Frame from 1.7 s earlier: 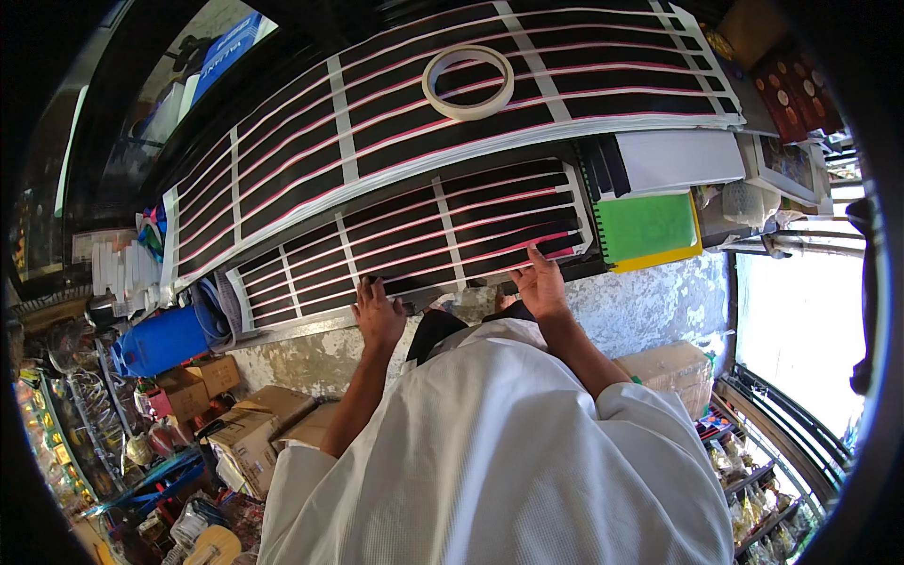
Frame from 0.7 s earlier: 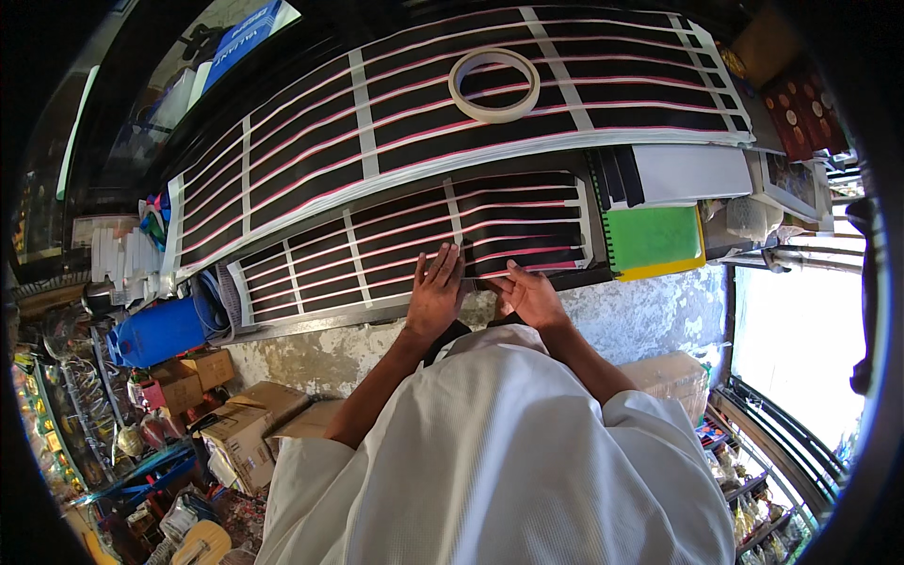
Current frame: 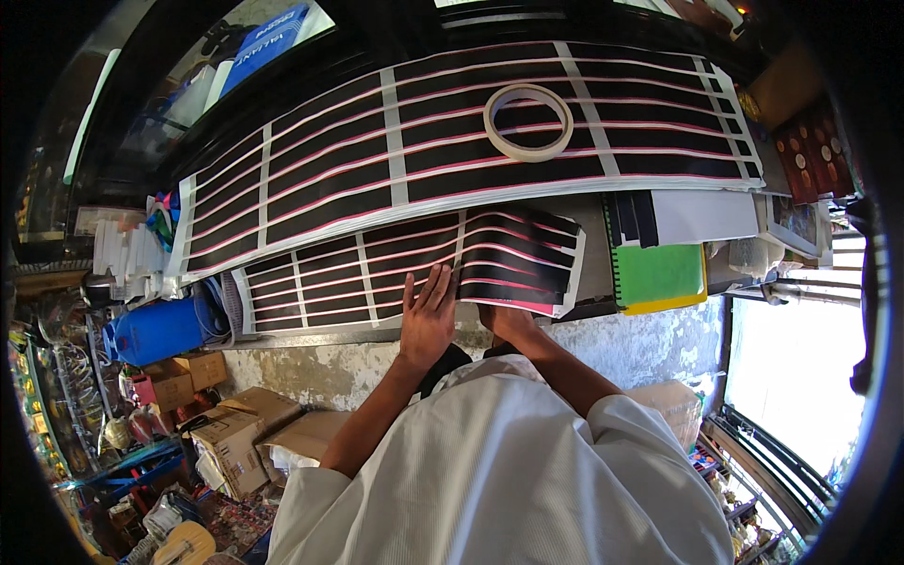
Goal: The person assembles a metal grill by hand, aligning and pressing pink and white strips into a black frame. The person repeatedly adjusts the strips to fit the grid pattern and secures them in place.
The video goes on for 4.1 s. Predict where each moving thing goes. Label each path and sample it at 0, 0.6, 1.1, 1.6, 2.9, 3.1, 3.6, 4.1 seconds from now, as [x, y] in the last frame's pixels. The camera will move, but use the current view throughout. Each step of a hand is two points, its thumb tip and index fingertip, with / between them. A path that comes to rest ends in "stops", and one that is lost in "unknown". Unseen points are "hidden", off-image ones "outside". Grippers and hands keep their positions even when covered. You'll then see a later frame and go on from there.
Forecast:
black ribbon panel with pink and white stripes: [412, 268] [415, 266] [417, 262] [419, 261] [415, 271] [417, 269] [387, 271] [387, 274]
left hand: [452, 307]/[455, 277] [472, 305]/[463, 267] [452, 219]/[442, 199] [452, 207]/[450, 198] [440, 335]/[433, 306] [366, 357]/[357, 348] [286, 337]/[291, 331] [273, 328]/[278, 329]
right hand: [481, 298]/[476, 279] [510, 292]/[502, 273] [518, 291]/[521, 278] [515, 297]/[516, 276] [522, 292]/[520, 270] [523, 299]/[525, 278] [527, 309]/[539, 290] [488, 300]/[494, 295]

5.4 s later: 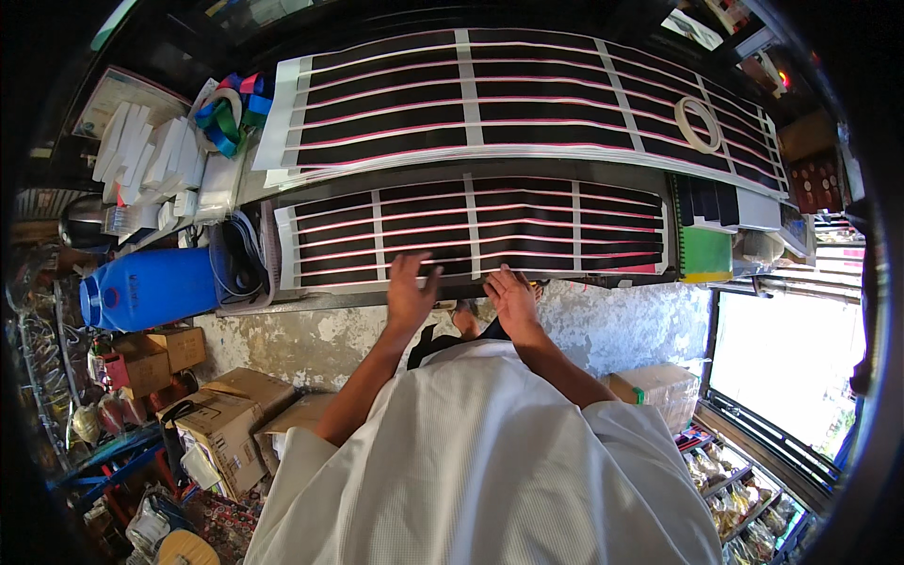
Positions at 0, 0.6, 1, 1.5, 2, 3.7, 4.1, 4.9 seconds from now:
black ribbon panel with pink and white stripes: [472, 229] [471, 225] [471, 223] [469, 222] [469, 225] [469, 245] [478, 248] [434, 228]
left hand: [436, 272]/[426, 258] [469, 277]/[474, 258] [469, 276]/[472, 261] [472, 270]/[472, 260] [470, 279]/[468, 272] [379, 248]/[347, 229] [310, 303]/[308, 302] [198, 272]/[201, 261]
right hand: [506, 267]/[502, 265] [499, 267]/[499, 265] [499, 269]/[498, 266] [489, 249]/[477, 244] [495, 250]/[486, 243] [521, 249]/[500, 235] [521, 242]/[504, 234] [510, 258]/[506, 246]

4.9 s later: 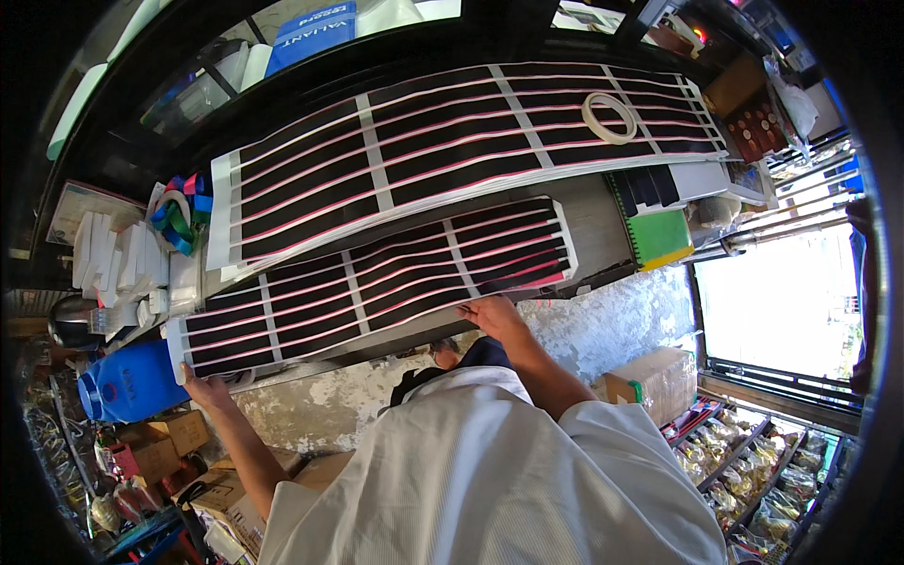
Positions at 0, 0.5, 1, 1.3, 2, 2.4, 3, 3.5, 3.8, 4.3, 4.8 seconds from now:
black ribbon panel with pink and white stripes: [388, 282] [387, 279] [401, 272] stops
left hand: [183, 360]/[184, 349] [212, 373]/[198, 384] [434, 329]/[426, 307] [466, 307]/[463, 290] [468, 301]/[466, 293] [465, 302]/[466, 292] [465, 304]/[465, 292] [455, 293]/[450, 282] stops
right hand: [466, 294]/[460, 283] [543, 274]/[544, 270] [565, 252]/[569, 241] [576, 256]/[579, 247] [555, 264]/[563, 260] [561, 263]/[566, 251] [563, 263]/[568, 251] [552, 247]/[562, 245] stops

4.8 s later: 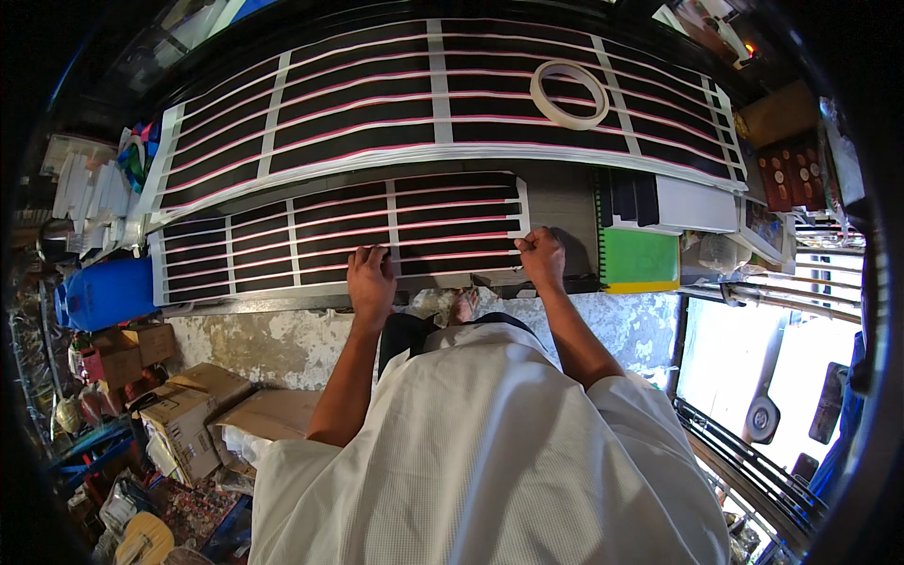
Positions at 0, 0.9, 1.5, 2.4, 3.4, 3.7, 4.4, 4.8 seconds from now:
left hand: [387, 260]/[385, 248] [404, 259]/[401, 239] [411, 267]/[406, 241] [410, 267]/[406, 241] [398, 230]/[376, 204] stops
right hand: [516, 241]/[526, 242] [518, 226]/[523, 227] [516, 225]/[525, 225] [511, 211]/[520, 213] [508, 193]/[522, 196] [511, 192]/[527, 194] [513, 195]/[524, 194] [518, 197]/[529, 192]

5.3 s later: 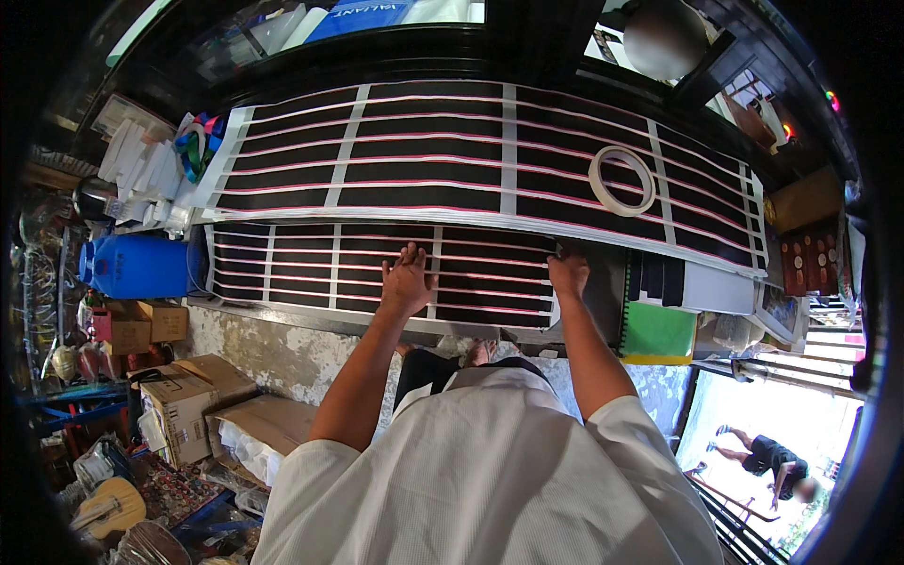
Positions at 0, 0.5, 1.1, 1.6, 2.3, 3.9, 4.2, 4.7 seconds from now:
roll of masking tape: [621, 181] [621, 181] [621, 181] [621, 181] [621, 181] [504, 329] [503, 320] [498, 342]
left hand: [434, 278]/[420, 248] [436, 265]/[420, 234] [435, 266]/[422, 234] [435, 265]/[421, 233] [436, 269]/[421, 237] [488, 363]/[488, 335] [501, 353]/[507, 338] [496, 370]/[492, 356]
right hand: [550, 257]/[562, 253] [549, 246]/[559, 243] [548, 245]/[556, 249] [552, 242]/[557, 241] [553, 247]/[556, 243] [515, 362]/[516, 349] [537, 347]/[541, 326] [514, 354]/[516, 340]

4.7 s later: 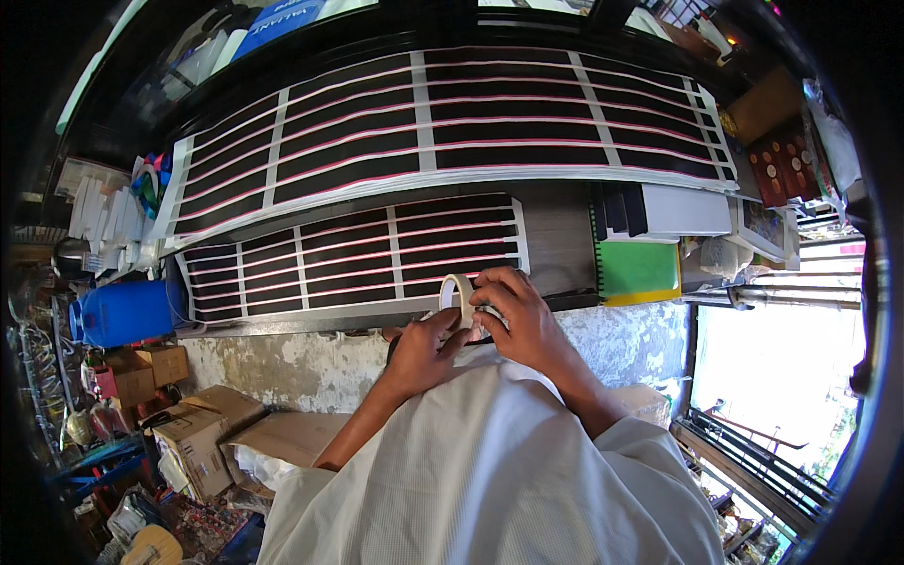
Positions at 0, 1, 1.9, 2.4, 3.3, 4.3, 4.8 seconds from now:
roll of masking tape: [456, 304] [512, 293] [512, 289] [502, 329] [504, 336] [503, 335] [510, 338]
left hand: [468, 335]/[462, 322] [526, 331]/[525, 307] [533, 316]/[528, 307] [508, 307]/[501, 331] [508, 308]/[502, 326] [507, 301]/[506, 324] [516, 313]/[504, 319]
right hand: [480, 314]/[478, 300] [505, 198]/[498, 178] [494, 182]/[491, 156] [491, 170]/[494, 143] [487, 171]/[492, 149] [511, 296]/[507, 285] [514, 289]/[510, 283]

